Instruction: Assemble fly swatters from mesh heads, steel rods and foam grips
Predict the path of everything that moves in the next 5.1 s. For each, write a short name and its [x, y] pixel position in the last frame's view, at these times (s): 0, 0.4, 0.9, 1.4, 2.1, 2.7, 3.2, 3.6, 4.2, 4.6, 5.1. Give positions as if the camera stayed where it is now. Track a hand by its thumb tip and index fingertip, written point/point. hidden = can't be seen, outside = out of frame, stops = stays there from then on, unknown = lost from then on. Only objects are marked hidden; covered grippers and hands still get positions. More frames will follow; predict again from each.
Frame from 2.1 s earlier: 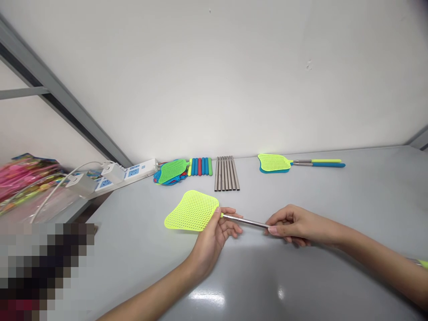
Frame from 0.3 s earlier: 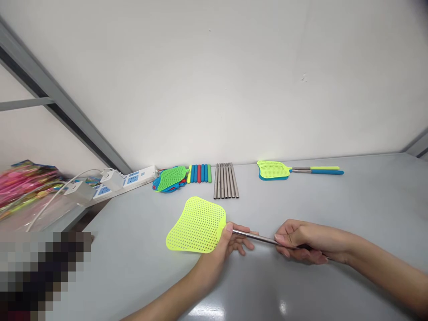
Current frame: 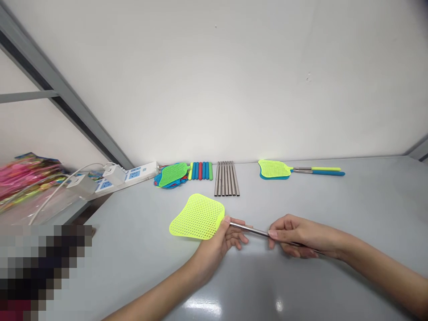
neon yellow fly swatter with telescopic steel rod: [265, 233] [262, 233] [262, 234] [261, 233] [254, 220] [254, 221] [257, 220] [264, 223] [269, 229] [267, 226] [262, 224]
left hand: [232, 217]/[245, 225] [231, 217]/[241, 224] [231, 217]/[237, 225] [228, 215]/[234, 222] [210, 212]/[219, 208] [210, 212]/[221, 210] [219, 212]/[229, 211] [224, 214]/[236, 209] [233, 222]/[244, 217] [231, 219]/[244, 217] [217, 211]/[229, 210]
right hand: [270, 234]/[273, 249] [268, 240]/[278, 250] [267, 237]/[271, 251] [266, 237]/[271, 249] [247, 220]/[249, 232] [250, 224]/[249, 228] [240, 219]/[244, 229] [239, 219]/[247, 233] [240, 222]/[249, 233] [241, 220]/[245, 233] [246, 224]/[250, 232]

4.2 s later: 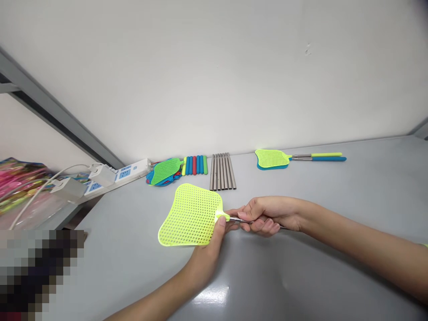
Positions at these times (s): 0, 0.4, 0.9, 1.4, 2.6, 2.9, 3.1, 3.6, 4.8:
neon yellow fly swatter with telescopic steel rod: [266, 224] [264, 221] [259, 218] [254, 212] [253, 210] [253, 209] [253, 211] [256, 215] [257, 216]
left hand: [228, 218]/[240, 212] [226, 215]/[240, 212] [210, 207]/[223, 205] [205, 205]/[218, 203] [206, 204]/[216, 203] [212, 206]/[224, 203] [212, 206]/[226, 205] [216, 209]/[230, 209] [216, 208]/[229, 211]
right hand: [236, 217]/[245, 228] [236, 216]/[241, 229] [242, 220]/[247, 227] [245, 216]/[250, 219] [247, 213]/[253, 218] [248, 211]/[256, 221] [248, 211]/[258, 222] [248, 214]/[259, 222] [242, 208]/[248, 225]

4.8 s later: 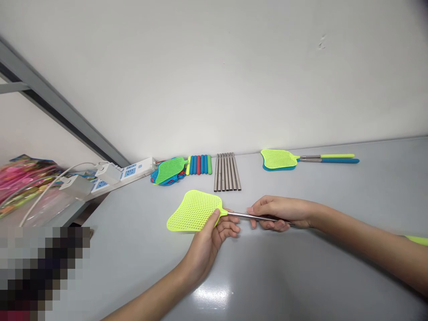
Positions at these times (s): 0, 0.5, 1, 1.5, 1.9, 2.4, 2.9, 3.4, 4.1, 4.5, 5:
left hand: [220, 209]/[234, 212] [224, 212]/[233, 213] [226, 214]/[231, 211] [225, 214]/[230, 209] [225, 213]/[230, 207] [226, 214]/[233, 208] [226, 214]/[232, 208] [226, 214]/[232, 207] [227, 215]/[234, 207] [227, 215]/[234, 209] [224, 209]/[231, 203]

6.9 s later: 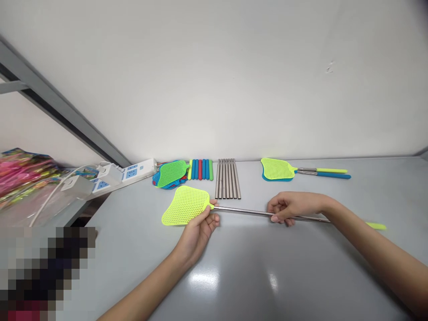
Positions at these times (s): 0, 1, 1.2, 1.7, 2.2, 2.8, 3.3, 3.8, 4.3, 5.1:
neon yellow fly swatter with telescopic steel rod: [261, 213] [258, 211] [258, 211] [256, 208] [255, 210] [255, 210] [255, 210] [254, 211] [254, 213] [248, 222]
left hand: [212, 209]/[214, 200] [211, 207]/[218, 206] [211, 207]/[216, 206] [210, 205]/[218, 205] [213, 208]/[215, 207] [213, 206]/[214, 208] [220, 215]/[223, 208] [220, 215]/[223, 208] [227, 216]/[220, 227] [229, 209]/[235, 231]
right hand: [275, 223]/[277, 224] [268, 218]/[272, 223] [269, 218]/[273, 223] [266, 214]/[272, 218] [265, 215]/[272, 217] [265, 214]/[274, 217] [266, 214]/[275, 217] [266, 215]/[274, 218] [265, 216]/[274, 219] [261, 228]/[266, 229]

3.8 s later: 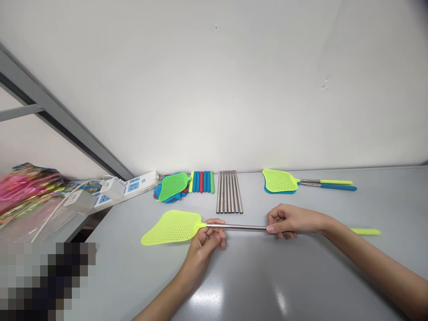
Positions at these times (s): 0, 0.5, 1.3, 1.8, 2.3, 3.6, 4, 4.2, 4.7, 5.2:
neon yellow fly swatter with telescopic steel rod: [257, 228] [257, 230] [251, 241] [252, 250] [253, 254] [251, 239] [255, 233] [260, 225] [258, 236] [258, 245]
left hand: [222, 233]/[224, 225] [229, 234]/[222, 246] [231, 227]/[237, 251] [244, 240]/[241, 268] [249, 242]/[247, 278] [253, 230]/[247, 254] [251, 229]/[250, 247] [233, 216]/[239, 238] [241, 226]/[241, 252] [247, 235]/[243, 260]
right hand: [270, 233]/[279, 235] [269, 234]/[278, 237] [264, 248]/[271, 248] [260, 249]/[273, 261] [260, 253]/[271, 270] [255, 242]/[261, 251] [269, 238]/[270, 246] [274, 230]/[274, 240] [273, 238]/[282, 250] [275, 243]/[285, 254]

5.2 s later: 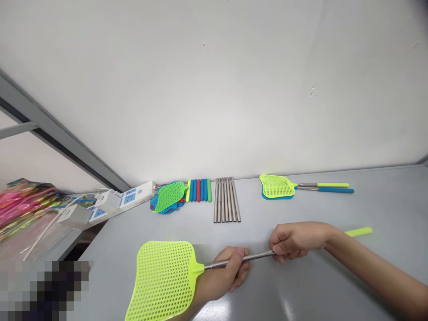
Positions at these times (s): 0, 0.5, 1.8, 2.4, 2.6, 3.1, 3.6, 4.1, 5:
neon yellow fly swatter with telescopic steel rod: [257, 256] [259, 265] [255, 258] [258, 268] [255, 262] [255, 242] [255, 244] [260, 235] [263, 249]
left hand: [245, 247]/[241, 274] [252, 255]/[245, 286] [248, 250]/[245, 279] [255, 261]/[247, 296] [250, 252]/[248, 286] [244, 238]/[256, 261] [235, 229]/[239, 253] [235, 245]/[238, 242] [248, 253]/[242, 260]
right hand: [274, 254]/[285, 265] [275, 260]/[290, 271] [266, 255]/[273, 269] [264, 264]/[273, 279] [259, 260]/[270, 276] [258, 242]/[264, 256] [258, 241]/[262, 258] [270, 241]/[272, 248] [269, 248]/[281, 263]

